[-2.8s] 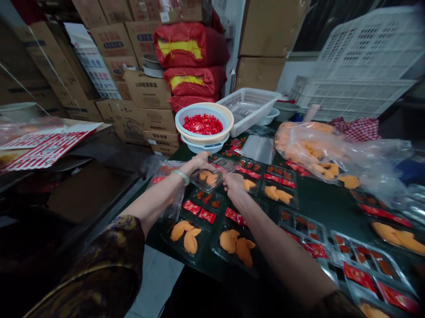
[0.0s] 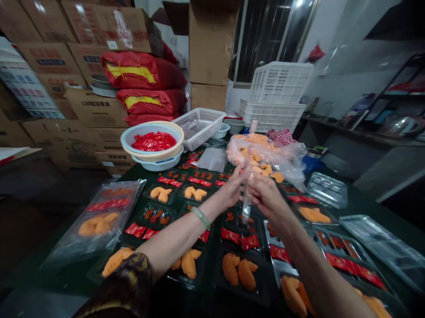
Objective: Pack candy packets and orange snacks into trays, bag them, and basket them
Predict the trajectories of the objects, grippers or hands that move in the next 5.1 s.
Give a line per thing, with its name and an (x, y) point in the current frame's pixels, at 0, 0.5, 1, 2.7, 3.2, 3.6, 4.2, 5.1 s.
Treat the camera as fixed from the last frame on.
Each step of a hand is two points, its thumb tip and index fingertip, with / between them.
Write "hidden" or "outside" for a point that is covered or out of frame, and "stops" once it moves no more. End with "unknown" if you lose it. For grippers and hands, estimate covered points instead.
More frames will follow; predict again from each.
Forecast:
clear plastic tray lid: (246, 187) (233, 190) (235, 181) (229, 188) (239, 189) (251, 199) (228, 197) (260, 309)
tray of orange snacks and candy: (228, 193) (228, 193) (228, 193) (229, 192) (239, 190) (251, 201) (229, 199) (260, 312)
clear plastic bag: hidden hidden hidden hidden hidden (213, 157) (211, 159) (247, 217)
right hand: (249, 178)/(255, 185) (228, 178)/(235, 189) (249, 170)/(255, 172) (233, 186)/(233, 190) (246, 187)/(250, 185) (256, 192)/(259, 190) (234, 184)/(239, 186) (276, 274)/(270, 244)

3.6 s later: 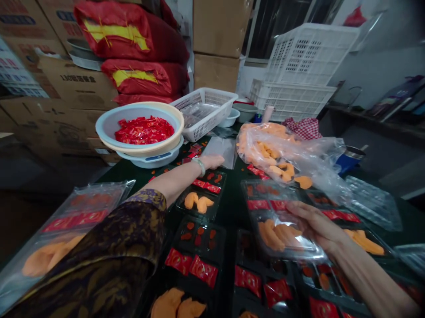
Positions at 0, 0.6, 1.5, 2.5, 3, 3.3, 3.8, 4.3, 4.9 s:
clear plastic tray lid: (276, 218) (245, 214) outside hidden hidden hidden hidden hidden hidden
tray of orange snacks and candy: (276, 220) (245, 217) outside outside outside outside hidden outside (74, 238)
clear plastic bag: (220, 152) (218, 155) (262, 233) (294, 273) (270, 280) (251, 289) outside (92, 306) (90, 223)
left hand: (223, 161)/(222, 161) (227, 161)/(222, 163) (303, 305)/(285, 299) outside outside outside unknown
right hand: (283, 208)/(290, 206) (254, 197)/(259, 199) outside/(321, 314) unknown

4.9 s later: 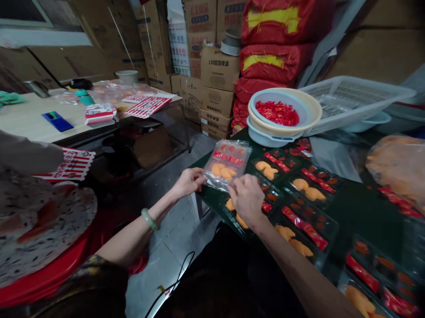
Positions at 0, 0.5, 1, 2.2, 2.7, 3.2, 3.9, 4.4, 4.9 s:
tray of orange snacks and candy: (226, 164) (225, 160) (233, 154) stops
clear plastic bag: (228, 161) (225, 157) (230, 150) (222, 151) stops
clear plastic bag: hidden hidden hidden hidden (346, 157) (374, 162) (389, 234) (383, 229) (409, 248)
left hand: (208, 180)/(208, 176) (199, 181)/(202, 181) (218, 163)/(220, 162) unknown
right hand: (229, 185)/(231, 186) (221, 169)/(216, 167) (217, 176)/(218, 170) outside unknown

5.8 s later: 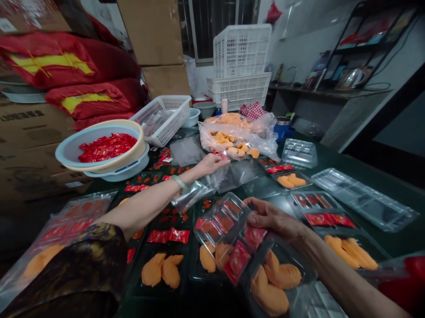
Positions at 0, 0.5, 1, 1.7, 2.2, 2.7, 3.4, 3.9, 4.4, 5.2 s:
tray of orange snacks and candy: (252, 256) (272, 305) outside outside outside outside outside outside outside outside
clear plastic bag: (203, 185) (190, 194) (223, 223) (217, 238) (239, 226) (227, 236) (215, 245) (225, 267) (210, 293) outside
narrow clear plastic sleeve: (240, 173) (230, 179) (254, 184) (258, 189) stops
left hand: (229, 163)/(218, 169) (212, 166)/(213, 172) (250, 261)/(260, 270) (275, 291)/(278, 297) (235, 238)/(232, 247) (218, 269)/(229, 265) (195, 287)/(204, 283) outside outside/(176, 316) outside
right hand: (250, 220)/(243, 208) (267, 258)/(242, 219) outside/(286, 258) outside/(286, 261) outside/(293, 266) outside/(289, 272) outside/(267, 269) outside/(274, 292) outside (261, 287)/(255, 270)

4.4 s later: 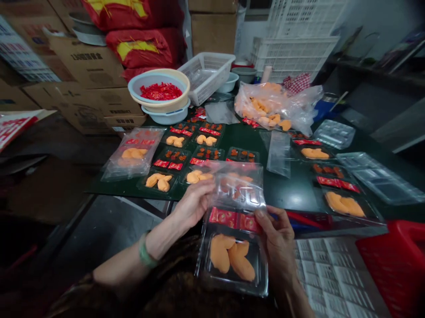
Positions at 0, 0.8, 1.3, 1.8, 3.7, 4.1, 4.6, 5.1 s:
tray of orange snacks and candy: (234, 231) (232, 232) (215, 175) (121, 145) (134, 144) stops
clear plastic bag: (236, 185) (235, 194) (214, 165) (118, 140) (132, 147) stops
clear plastic tray lid: hidden hidden hidden hidden (379, 165) (379, 165) (379, 165) (370, 165)
left hand: (217, 188)/(217, 185) (224, 216)/(227, 210) (198, 183)/(203, 176) (98, 151)/(113, 151) unknown
right hand: (258, 211)/(265, 211) (274, 179)/(269, 180) (227, 207)/(236, 173) (131, 164)/(126, 155) (276, 161)/(277, 162) (267, 176)/(266, 170) (261, 164)/(255, 163) (360, 176)/(370, 181)

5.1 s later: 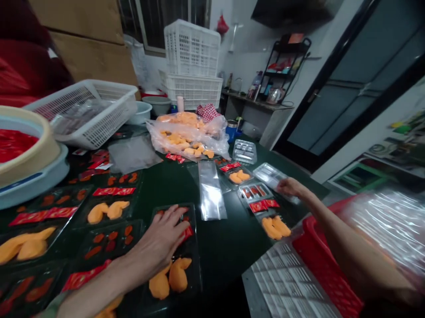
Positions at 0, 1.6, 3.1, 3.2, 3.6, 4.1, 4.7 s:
clear plastic tray lid: (276, 181) (308, 136) hidden hidden outside (178, 283) (197, 264)
clear plastic tray lid: hidden (302, 136) (156, 268) (160, 260) (228, 246) (291, 249) (291, 259)
left hand: (183, 233)/(190, 229) (202, 205)/(191, 187) (148, 224)/(183, 232) (154, 228)/(176, 238) (118, 219)/(148, 191) (187, 247)/(159, 211) (209, 240)/(184, 218)
right hand: (274, 190)/(280, 192) (274, 174)/(273, 172) (127, 269)/(151, 268) (131, 266)/(148, 264) (244, 234)/(260, 246) (301, 255)/(311, 265) (296, 254)/(307, 268)

